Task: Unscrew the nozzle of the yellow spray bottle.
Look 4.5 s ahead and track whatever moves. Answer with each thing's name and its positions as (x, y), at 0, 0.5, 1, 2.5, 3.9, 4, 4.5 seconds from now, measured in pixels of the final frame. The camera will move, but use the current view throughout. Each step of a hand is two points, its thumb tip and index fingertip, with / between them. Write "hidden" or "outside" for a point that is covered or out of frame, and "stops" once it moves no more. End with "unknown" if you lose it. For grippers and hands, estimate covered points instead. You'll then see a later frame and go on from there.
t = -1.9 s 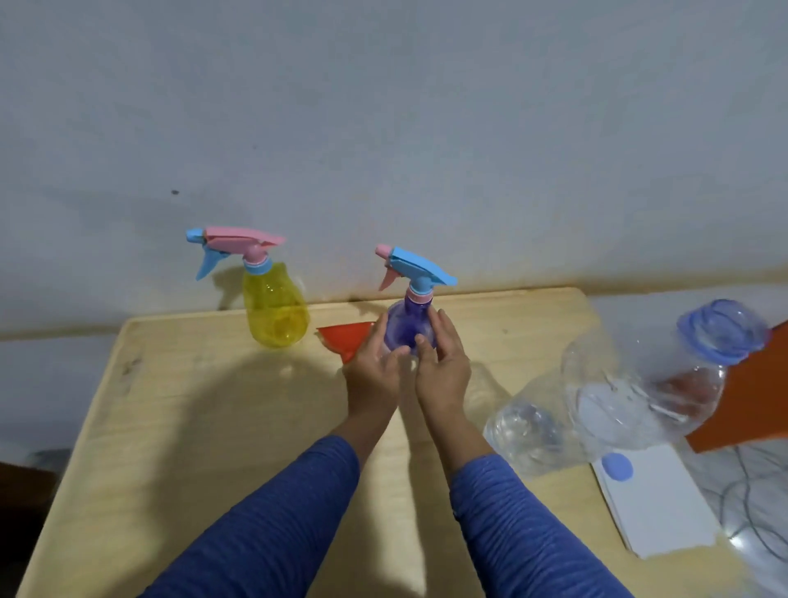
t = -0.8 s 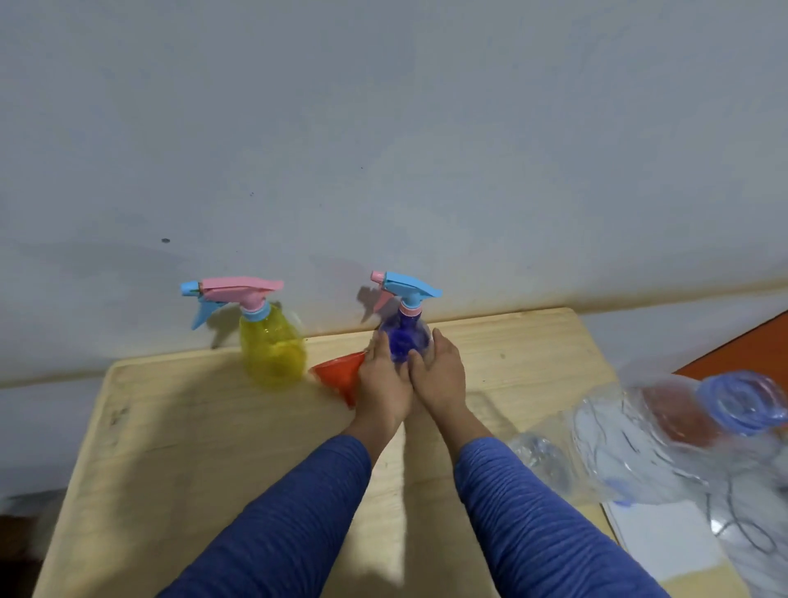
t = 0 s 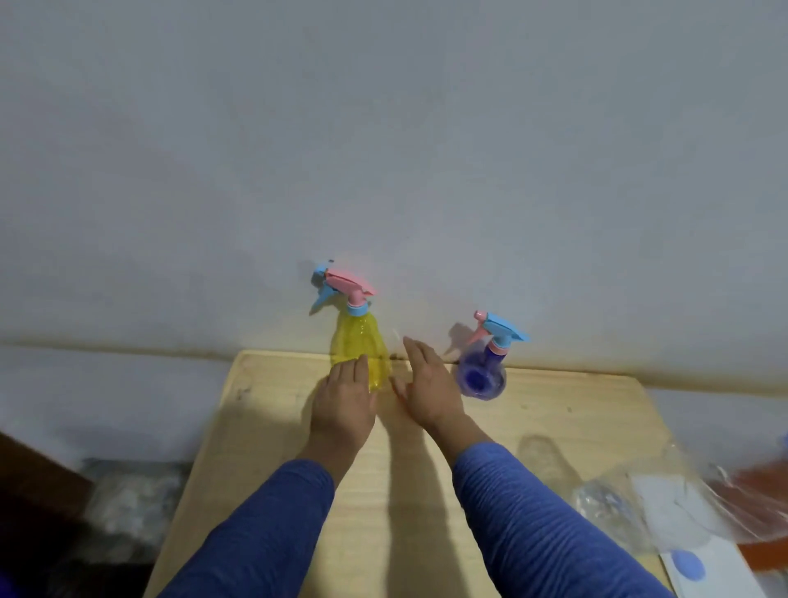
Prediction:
yellow spray bottle: (359, 346) (360, 351) (395, 382) (474, 544) (476, 539) (474, 540) (483, 542)
pink spray nozzle with blue trigger: (346, 285) (340, 289) (392, 309) (512, 515) (549, 564) (540, 551) (525, 476)
left hand: (376, 409)/(361, 367) (358, 371)/(334, 332) (388, 411)/(368, 360) (515, 593)/(477, 521) (507, 586)/(479, 518) (508, 589)/(478, 516) outside/(484, 521)
right hand: (394, 373)/(407, 334) (359, 358)/(378, 323) (392, 397)/(418, 357) (506, 562)/(519, 500) (521, 553)/(527, 505) (520, 551)/(513, 487) (517, 493)/(531, 407)

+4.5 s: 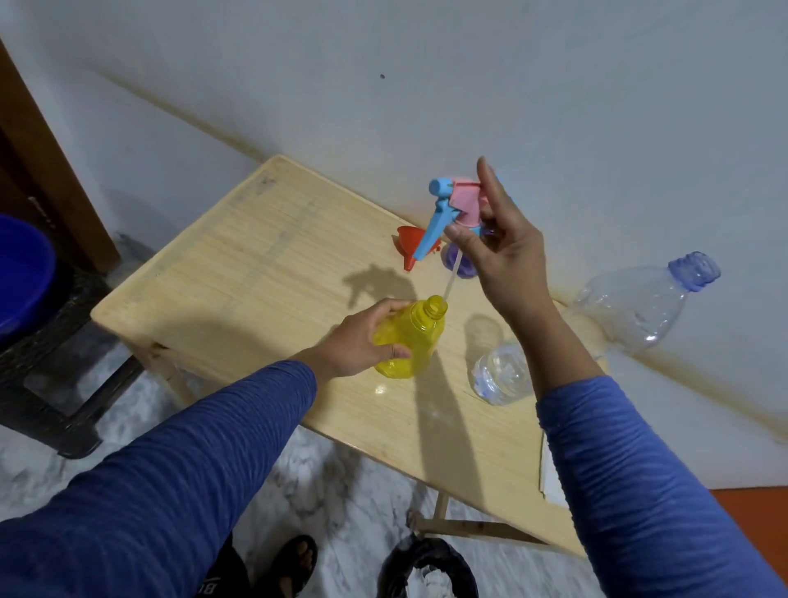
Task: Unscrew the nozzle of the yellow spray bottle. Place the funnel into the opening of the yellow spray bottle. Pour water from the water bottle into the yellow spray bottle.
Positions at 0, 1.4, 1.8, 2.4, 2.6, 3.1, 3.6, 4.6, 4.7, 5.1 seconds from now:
pink spray nozzle with blue trigger: (459, 203) (399, 281) stops
red funnel: (411, 243) (411, 243) (417, 242) (482, 241) (473, 263) (450, 288) stops
clear plastic water bottle: (609, 318) (609, 318) (609, 318) (609, 318) (609, 318) (609, 318) (595, 329) (532, 391) (534, 408) (551, 446)
left hand: (417, 353)/(417, 304) (411, 350)/(414, 302) (413, 350)/(411, 299) (413, 355)/(414, 306) (414, 356)/(412, 306) (412, 351)/(406, 307) (410, 351)/(400, 308) (410, 344)/(403, 303) stops
right hand: (449, 227)/(487, 163) (420, 242)/(442, 214) (426, 236)/(425, 230) (499, 253)/(504, 234) (485, 281)/(493, 262) (451, 320)/(462, 294) (550, 318)/(673, 319) (507, 363)/(581, 271) (502, 381)/(566, 280) (507, 410)/(534, 291)

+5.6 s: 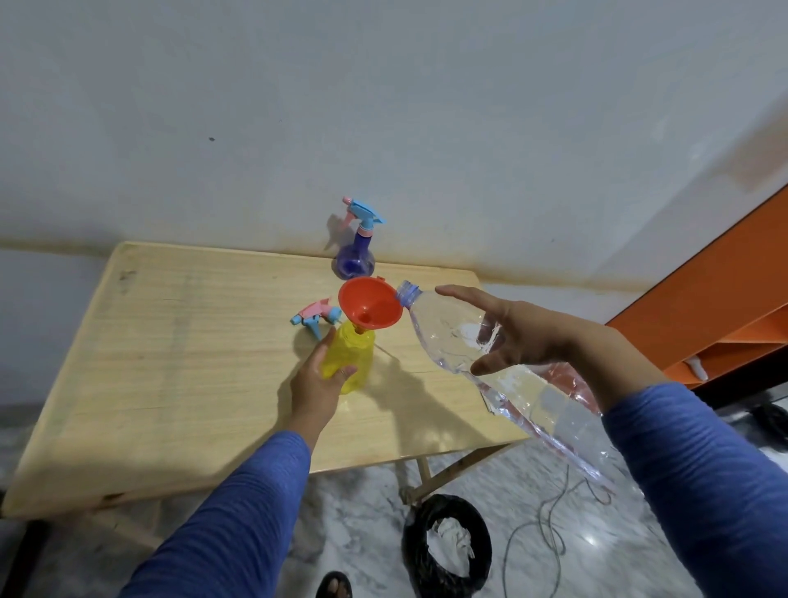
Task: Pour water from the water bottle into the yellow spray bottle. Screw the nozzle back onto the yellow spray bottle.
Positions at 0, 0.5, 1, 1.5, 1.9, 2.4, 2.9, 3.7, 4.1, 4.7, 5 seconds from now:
red funnel: (371, 302) (371, 302) (371, 302) (371, 302) (371, 302) (371, 302) (371, 302) (367, 301) (366, 296) (377, 262) (363, 296)
clear plastic water bottle: (511, 376) (513, 370) (513, 364) (516, 364) (504, 366) (488, 289) (472, 288) (482, 281) stops
right hand: (470, 370)/(436, 284) (472, 370)/(433, 285) (470, 365)/(429, 282) (476, 366)/(428, 287) (464, 357)/(457, 270) (474, 288)/(545, 236) (454, 290)/(531, 247) (384, 325)/(384, 305) (386, 318)/(384, 297) (401, 264)/(394, 261) (383, 291)/(377, 288)

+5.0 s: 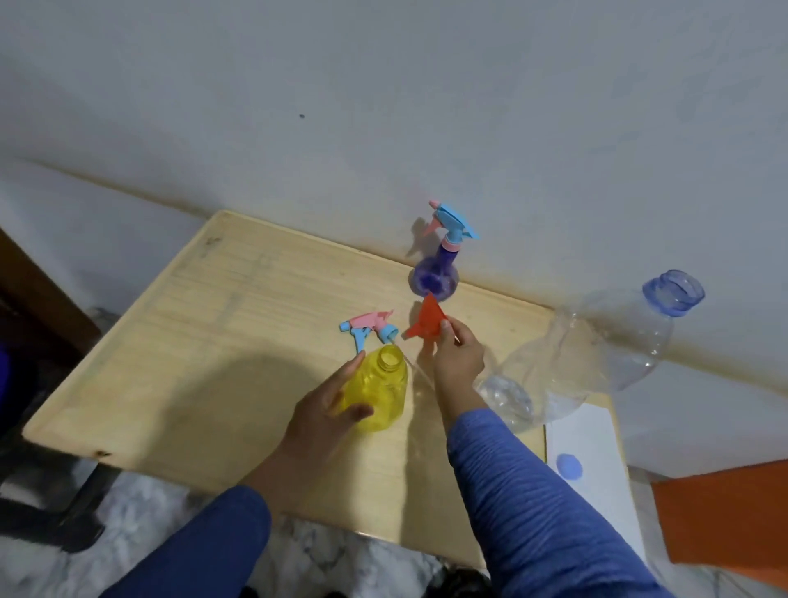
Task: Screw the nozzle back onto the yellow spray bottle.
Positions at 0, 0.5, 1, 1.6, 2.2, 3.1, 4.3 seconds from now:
pink spray nozzle with blue trigger: (368, 324) (366, 323) (373, 300) (485, 146) (426, 257) (386, 321) (411, 331)
right hand: (448, 323)/(443, 317) (386, 316)/(390, 296) (383, 308)/(392, 268) (467, 189)/(505, 133) (410, 289)/(445, 235) (384, 357)/(399, 301) (383, 365)/(380, 317)

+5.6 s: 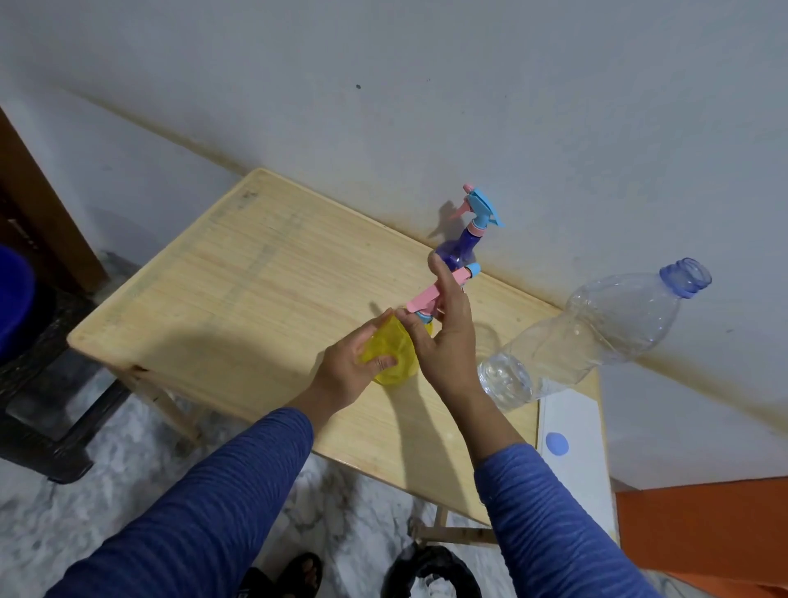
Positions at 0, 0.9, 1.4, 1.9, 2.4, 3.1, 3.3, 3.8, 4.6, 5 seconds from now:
yellow spray bottle: (394, 350) (401, 349) (412, 398) (409, 394) (393, 354) (389, 368) (387, 355) (388, 230) (393, 215) (397, 203)
pink spray nozzle with blue trigger: (436, 291) (451, 279) (403, 283) (399, 285) (413, 261) (427, 309) (426, 295) (412, 158) (412, 155) (419, 140)
left hand: (392, 361)/(383, 309) (390, 352)/(381, 311) (273, 331)/(239, 304) (272, 332)/(238, 304) (272, 334)/(238, 306) (376, 367)/(387, 331) (371, 355)/(384, 316) (380, 235)/(371, 205) (385, 221)/(378, 195) (383, 209)/(383, 181)
right hand: (402, 309)/(430, 257) (429, 273)/(473, 235) (391, 282)/(385, 267) (395, 290)/(383, 295) (406, 261)/(410, 230) (391, 368)/(434, 342) (391, 359)/(432, 337) (396, 230)/(420, 205) (395, 213)/(420, 192) (399, 195)/(428, 173)

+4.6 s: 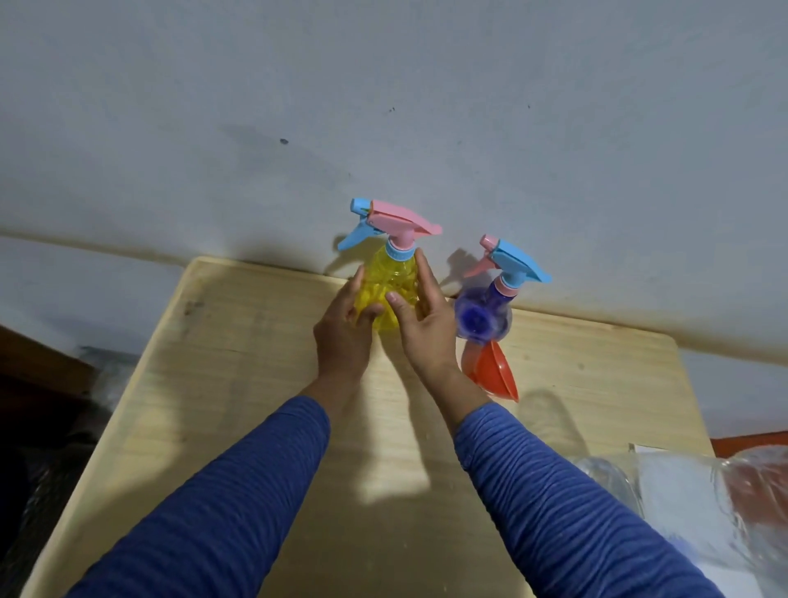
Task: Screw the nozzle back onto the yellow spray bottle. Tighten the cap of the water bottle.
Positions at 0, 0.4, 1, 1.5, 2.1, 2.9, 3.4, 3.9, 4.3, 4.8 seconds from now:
pink spray nozzle with blue trigger: (394, 221) (400, 203) (391, 224) stops
clear plastic water bottle: (702, 506) (702, 506) (702, 506) (702, 506) (702, 506) (702, 506) (758, 520) (779, 542) (767, 534) (764, 531)
blue bottle cap: (679, 552) (679, 552) (679, 552) (679, 552) (679, 552) (679, 552) outside outside outside outside
left hand: (379, 303)/(360, 266) (372, 292)/(362, 250) (373, 331)/(351, 289) (379, 331)/(355, 273) (487, 579)/(479, 446) (765, 595)/(692, 456) outside/(752, 469) outside outside outside
right hand: (391, 294)/(417, 253) (391, 277)/(423, 231) (411, 334)/(423, 318) (438, 330)/(464, 299) outside/(648, 552) (724, 587)/(737, 525) (681, 558)/(648, 533) outside outside outside

